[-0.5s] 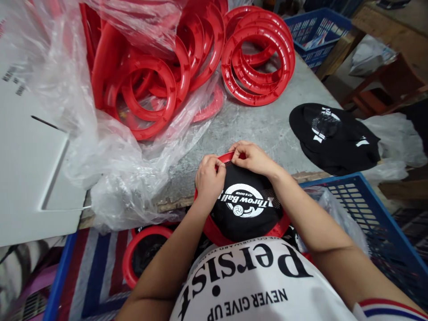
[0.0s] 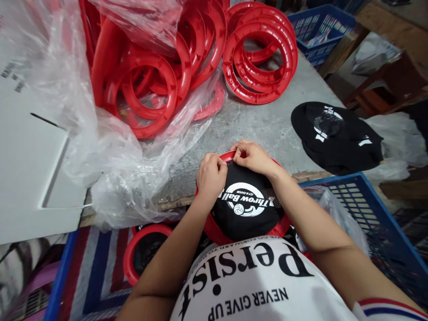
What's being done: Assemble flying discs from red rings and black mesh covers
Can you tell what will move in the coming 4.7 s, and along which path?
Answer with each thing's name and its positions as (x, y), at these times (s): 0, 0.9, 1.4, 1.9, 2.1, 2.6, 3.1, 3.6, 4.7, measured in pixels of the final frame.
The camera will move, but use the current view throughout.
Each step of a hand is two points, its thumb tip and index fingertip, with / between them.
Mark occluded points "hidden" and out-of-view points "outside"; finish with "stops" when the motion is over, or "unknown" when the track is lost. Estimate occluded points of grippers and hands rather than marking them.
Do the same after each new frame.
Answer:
left hand: (221, 163)/(224, 167) (213, 162)/(219, 159) (232, 162)/(236, 159) (234, 157)/(237, 160) (234, 156)/(237, 160) (230, 155)/(235, 153) (213, 178)/(215, 177) (223, 171)/(220, 163) (238, 163)/(238, 158)
right hand: (236, 159)/(237, 161) (240, 150)/(240, 149) (242, 159)/(244, 160) (241, 156)/(243, 159) (241, 156)/(243, 158) (254, 141)/(254, 136) (260, 149)/(255, 150) (280, 173)/(275, 170) (254, 162)/(253, 162)

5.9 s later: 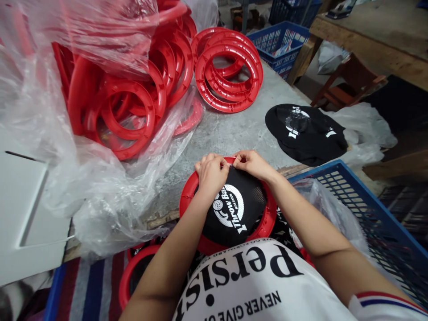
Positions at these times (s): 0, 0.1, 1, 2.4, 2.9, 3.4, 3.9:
left hand: (226, 164)/(227, 167) (226, 163)/(227, 167) (225, 163)/(226, 166) (218, 168)/(222, 169) stops
right hand: (234, 165)/(237, 167) (234, 165)/(237, 167) (235, 165)/(237, 167) (233, 164)/(231, 163) (227, 158)/(230, 160) (229, 152)/(232, 155) (226, 165)/(229, 168)

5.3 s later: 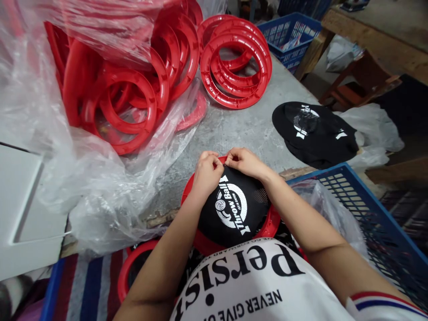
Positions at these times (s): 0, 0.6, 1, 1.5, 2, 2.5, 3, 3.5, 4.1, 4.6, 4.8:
left hand: (218, 165)/(221, 168) (214, 163)/(221, 161) (217, 168)/(229, 163) (228, 163)/(231, 165) (233, 162)/(233, 166) (232, 163)/(232, 167) (231, 162)/(232, 167) (231, 158)/(232, 163) (206, 189)/(207, 184) (212, 180)/(215, 176) (222, 174)/(220, 172)
right hand: (228, 162)/(229, 165) (238, 152)/(236, 150) (243, 160)/(238, 160) (240, 167)/(236, 166) (242, 167)/(238, 166) (239, 165)/(241, 167) (239, 166)/(241, 167) (240, 163)/(237, 158) (243, 164)/(239, 161) (255, 171)/(251, 166) (256, 171)/(251, 167)

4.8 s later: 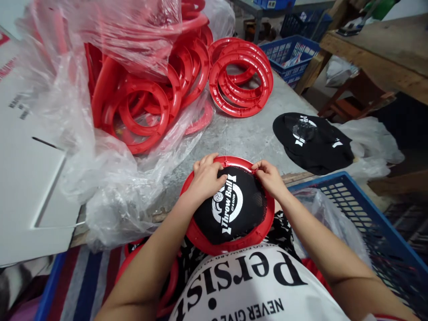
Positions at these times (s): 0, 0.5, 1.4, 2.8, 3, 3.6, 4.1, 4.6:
right hand: (257, 173)/(252, 170) (243, 167)/(238, 165) (236, 170)/(238, 172) (237, 170)/(239, 173) (237, 169)/(239, 173) (237, 173)/(240, 176) (238, 170)/(239, 172) (230, 173)/(232, 175)

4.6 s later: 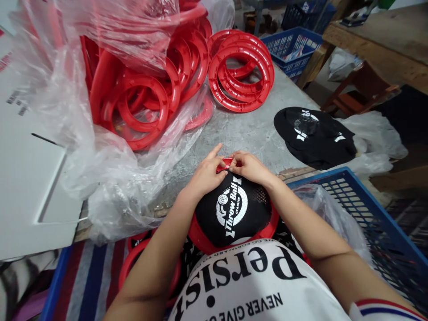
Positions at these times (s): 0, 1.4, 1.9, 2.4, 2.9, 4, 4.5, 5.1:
red ring with black mesh cover: (232, 204) (233, 204) (236, 202) (237, 201) (237, 201) (240, 201) stops
right hand: (231, 168)/(232, 170) (234, 165)/(235, 168) (240, 163)/(237, 161) (232, 166)/(234, 167) (232, 165)/(234, 167) (232, 165)/(227, 166) stops

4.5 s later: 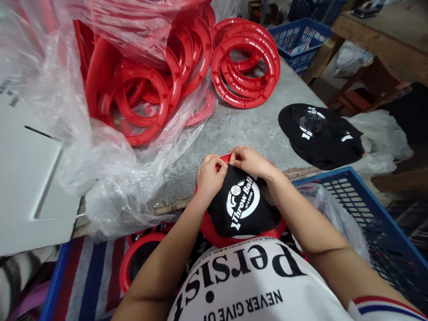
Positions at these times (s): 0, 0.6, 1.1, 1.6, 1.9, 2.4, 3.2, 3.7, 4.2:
left hand: (224, 166)/(225, 168) (222, 164)/(223, 167) (222, 164)/(224, 167) (222, 164)/(224, 167) (220, 164)/(223, 166) (220, 165)/(222, 167) (216, 163)/(221, 161) (211, 167)/(217, 166) (229, 162)/(231, 160)
right hand: (231, 162)/(233, 164) (231, 161)/(232, 163) (232, 160)/(232, 162) (233, 160)/(233, 162) (232, 160)/(233, 163) (232, 161)/(233, 164) (237, 154)/(232, 155) (250, 149)/(243, 147) (252, 153)/(244, 150)

